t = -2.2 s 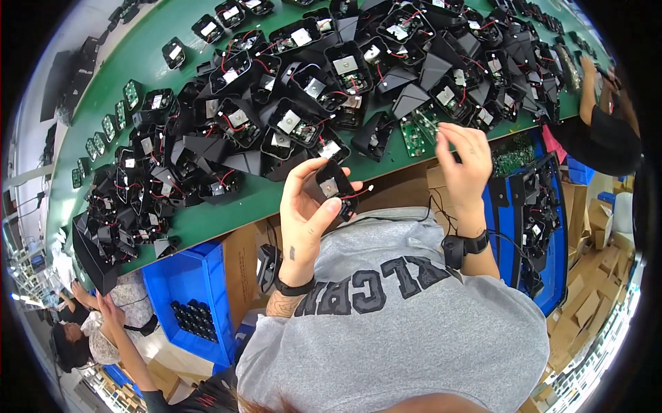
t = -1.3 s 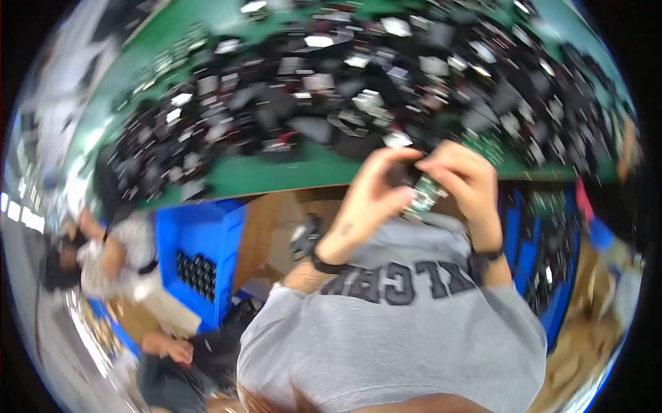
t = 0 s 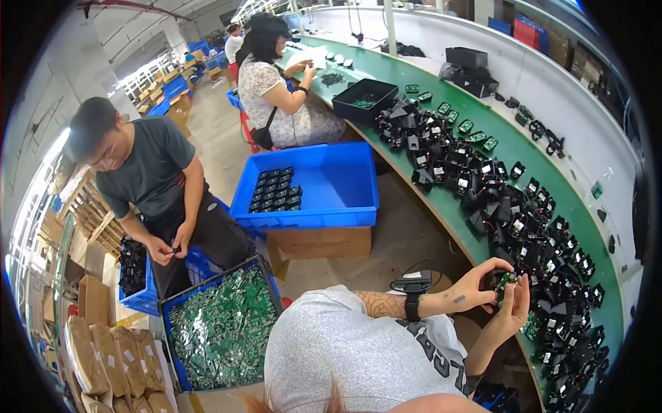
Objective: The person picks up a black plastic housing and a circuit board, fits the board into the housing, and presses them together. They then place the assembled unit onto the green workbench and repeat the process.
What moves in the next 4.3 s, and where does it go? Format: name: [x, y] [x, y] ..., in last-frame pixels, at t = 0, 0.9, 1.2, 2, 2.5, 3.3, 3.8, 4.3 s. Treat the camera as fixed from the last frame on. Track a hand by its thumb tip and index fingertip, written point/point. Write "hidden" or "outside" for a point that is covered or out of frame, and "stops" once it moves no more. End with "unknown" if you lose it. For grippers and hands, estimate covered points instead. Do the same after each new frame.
black plastic housing: [496, 282] [496, 273] [503, 270] [506, 279] [506, 281] [507, 290] [508, 290] [511, 296]
green circuit board: [506, 282] [537, 250] [541, 248] [551, 252] [545, 258] [544, 265] stops
left hand: [499, 297]/[512, 269] [494, 285]/[503, 266] [501, 291]/[511, 268] [500, 297]/[516, 282] [501, 297]/[506, 277] [498, 304]/[509, 290] stops
right hand: [511, 289]/[514, 281] [499, 287]/[497, 288] [501, 289]/[499, 289] [510, 290]/[509, 293] [491, 310]/[511, 291] [491, 316]/[512, 301] [494, 309]/[514, 294] [491, 317]/[509, 301]

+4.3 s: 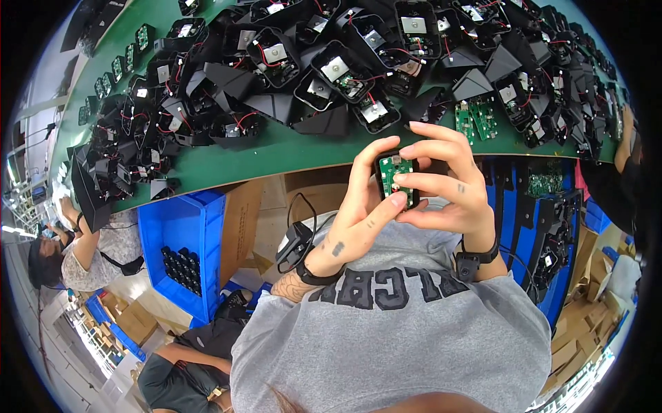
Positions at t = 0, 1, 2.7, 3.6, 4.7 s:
black plastic housing: [396, 180] [398, 151] [162, 34] stops
green circuit board: [396, 180] hidden hidden [159, 28] [159, 28]
black plastic housing: hidden [179, 5] [179, 5] [203, 33] [402, 161]
green circuit board: [464, 122] [464, 122] [458, 130] [474, 124] [445, 164]
left hand: [405, 194]/[391, 138] [403, 189]/[418, 164] [164, 29]/[158, 24] [180, 21]/outside [418, 176]/[406, 108]
right hand: [402, 214]/[401, 181] [407, 180]/[403, 137] [451, 158]/[459, 144] [477, 144]/[483, 132] [451, 174]/[460, 167]

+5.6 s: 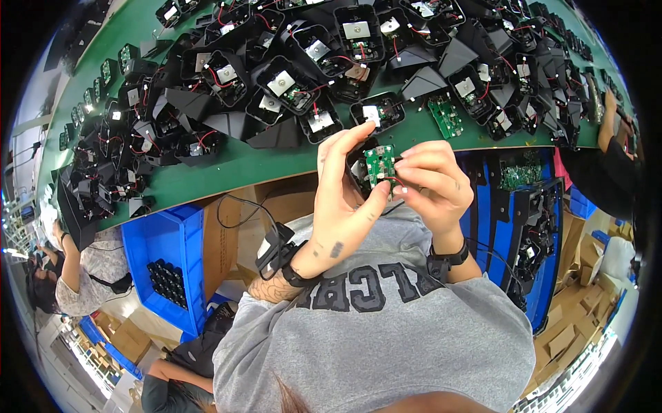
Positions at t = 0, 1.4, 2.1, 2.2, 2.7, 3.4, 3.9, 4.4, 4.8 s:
black plastic housing: [367, 170] [359, 178] [338, 160] [338, 157] [340, 160] [367, 170] [377, 179] [373, 177] [382, 177]
green circuit board: [381, 166] hidden [350, 167] [352, 164] [352, 166] [367, 168] [377, 179] [371, 192] [380, 175]
left hand: [386, 187]/[368, 125] [362, 189]/[392, 177] [358, 198]/[332, 123] [355, 193]/[325, 119] [362, 192]/[333, 117] [380, 199]/[355, 115] [382, 197]/[372, 125] [382, 205]/[385, 171] [379, 184]/[390, 146]
right hand: [396, 185]/[403, 171] [383, 182]/[376, 186] [357, 208]/[352, 168] [358, 208]/[356, 167] [360, 215]/[370, 172] [372, 215]/[363, 179] [385, 214]/[380, 154] [370, 198]/[364, 146] [379, 179]/[373, 134]

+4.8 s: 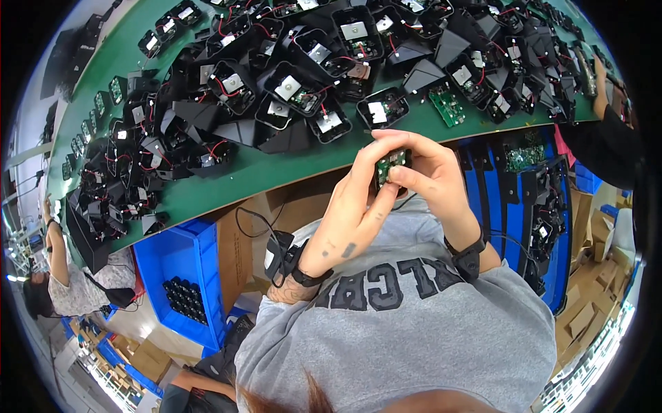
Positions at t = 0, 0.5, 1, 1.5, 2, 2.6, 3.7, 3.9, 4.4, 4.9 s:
black plastic housing: [392, 170] [380, 171] [377, 165] [374, 173] [217, 132] [112, 62] [122, 76] stops
green circuit board: [390, 168] [378, 169] [376, 165] [373, 172] [217, 131] [111, 62] [121, 76] stops
black plastic housing: [151, 43] [151, 43] [151, 43] [151, 43] [151, 43] [151, 43] [151, 43] [151, 43] [143, 57] [115, 72]
green circuit board: [447, 105] [447, 105] [447, 105] [447, 105] [447, 105] [440, 105] [459, 112] [457, 112] [457, 111] [457, 121]
left hand: [391, 177]/[397, 138] [388, 179]/[382, 144] [388, 187]/[362, 123] [381, 198]/[345, 126] [248, 150]/[188, 105] [130, 62]/[108, 58] [135, 91]/[134, 87] [139, 87]/[135, 84] [145, 58]/[140, 67] [119, 66]/[110, 55]
right hand: [390, 171]/[379, 129] [383, 166]/[371, 131] [376, 160]/[364, 130] [374, 168]/[361, 137] [439, 134]/[445, 118] [451, 120]/[456, 113] [466, 131]/[469, 126] [454, 123]/[467, 120] [453, 120]/[468, 119] [452, 133]/[472, 115]

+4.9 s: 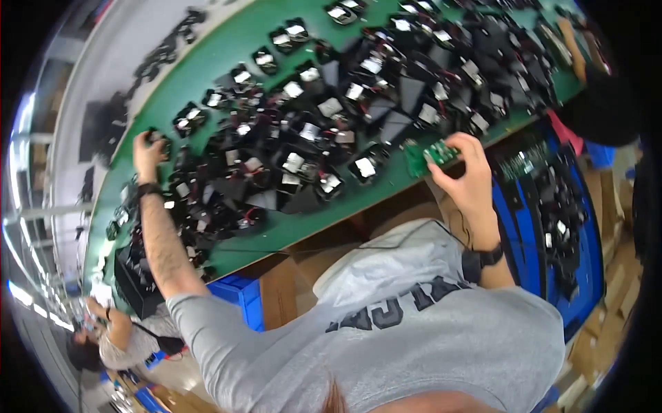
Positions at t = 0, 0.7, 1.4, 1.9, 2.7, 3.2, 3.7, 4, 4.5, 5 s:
black plastic housing: [157, 146] [313, 202] [325, 206] [329, 211] [343, 212] [346, 216] [350, 220] [346, 218] [341, 212] [352, 221]
green circuit board: [440, 154] [370, 203] [364, 214] [373, 217] [379, 227] [385, 228] [385, 228] [377, 225] [374, 222] [365, 219]
left hand: [160, 141]/[149, 130] [326, 211]/[291, 182] [344, 211]/[317, 191] [351, 216]/[327, 192] [348, 225]/[348, 195] [348, 224]/[358, 202] [355, 228]/[362, 207] [355, 229]/[348, 203] [356, 227]/[329, 191] [355, 225]/[348, 195]
right hand: [440, 165]/[452, 144] [388, 184]/[359, 196] [379, 195]/[352, 209] [388, 189]/[358, 208] [386, 198]/[359, 219] [385, 204]/[362, 222] [382, 205]/[359, 219] [383, 202]/[360, 218] [389, 190]/[367, 213] [384, 238]/[369, 211]

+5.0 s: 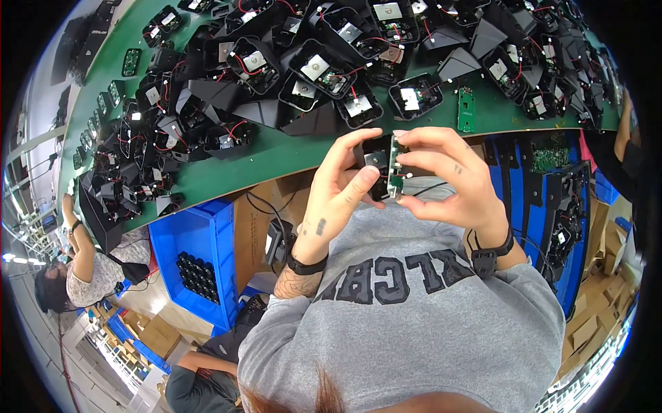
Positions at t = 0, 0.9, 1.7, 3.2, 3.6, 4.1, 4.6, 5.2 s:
black plastic housing: [375, 165] [379, 155] [370, 161] [372, 168] [372, 163] [380, 165] [393, 162] [403, 174]
green circuit board: [396, 167] [396, 145] [405, 145] [395, 160] [399, 158] [388, 167] [393, 163] [395, 187]
left hand: [380, 171]/[372, 128] [397, 173]/[373, 117] [395, 164]/[373, 130] [396, 183]/[374, 126] [394, 184]/[368, 111] [376, 171]/[372, 104] [404, 176]/[375, 107] [398, 192]/[411, 143]
right hand: [411, 196]/[405, 160] [404, 169]/[404, 140] [413, 176]/[410, 172] [400, 201]/[417, 136] [406, 200]/[404, 148] [393, 200]/[385, 164] [400, 173]/[399, 118] [408, 180]/[404, 140]

